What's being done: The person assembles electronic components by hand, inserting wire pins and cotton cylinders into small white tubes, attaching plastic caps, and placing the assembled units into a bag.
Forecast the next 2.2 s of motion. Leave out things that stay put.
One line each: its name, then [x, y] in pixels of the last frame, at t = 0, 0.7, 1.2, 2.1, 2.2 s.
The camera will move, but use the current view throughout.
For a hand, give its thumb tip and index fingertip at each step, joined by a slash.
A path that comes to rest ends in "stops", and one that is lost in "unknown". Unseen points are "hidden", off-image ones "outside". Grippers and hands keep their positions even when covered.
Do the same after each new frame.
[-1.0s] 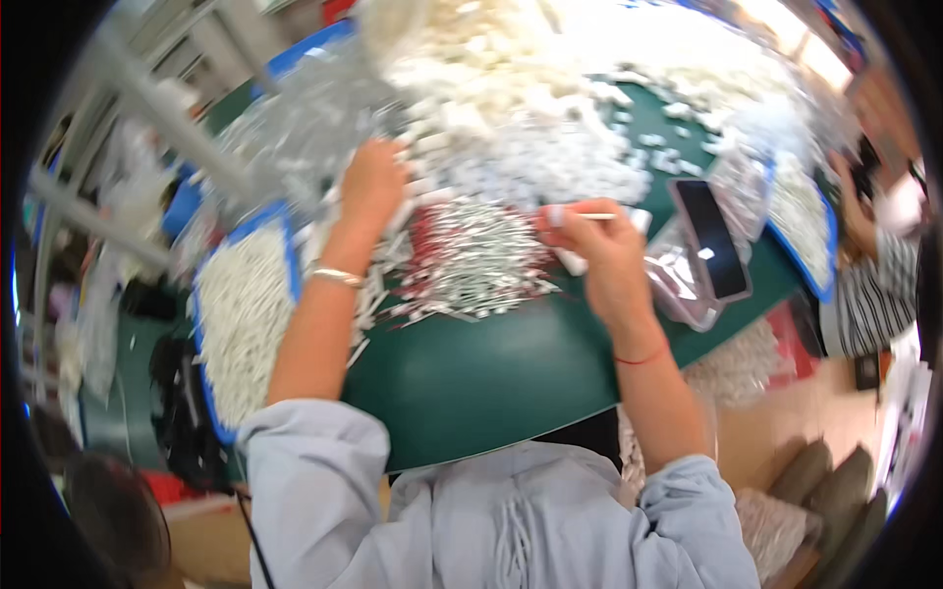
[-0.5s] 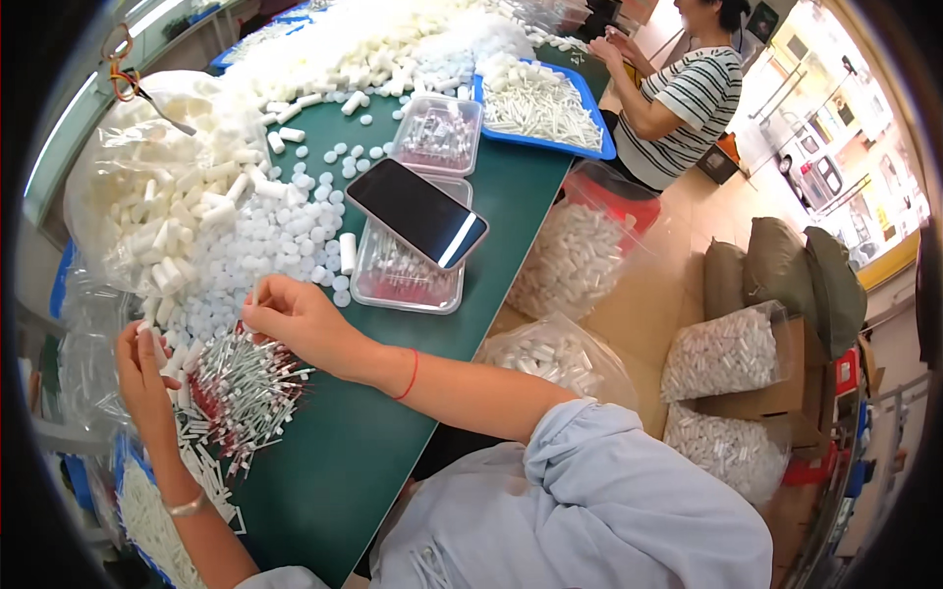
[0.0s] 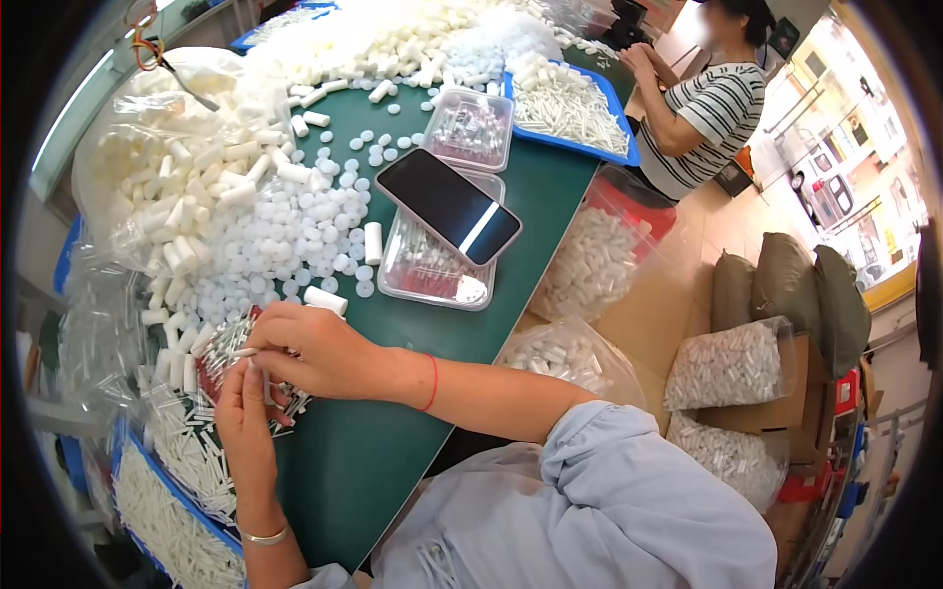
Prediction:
white plastic tube: [265, 387] [255, 397] [244, 398] [263, 352] [263, 349]
thin white cotton stick: [248, 353] [243, 377] hidden hidden hidden
left hand: [248, 369]/[265, 361] [236, 375]/[251, 364] [250, 397]/[236, 372] [157, 358]/[144, 345] [160, 357]/[148, 341]
right hand: [262, 359]/[255, 351] [265, 380]/[259, 366] [278, 382]/[242, 365] [270, 369]/[259, 338] [270, 366]/[259, 336]

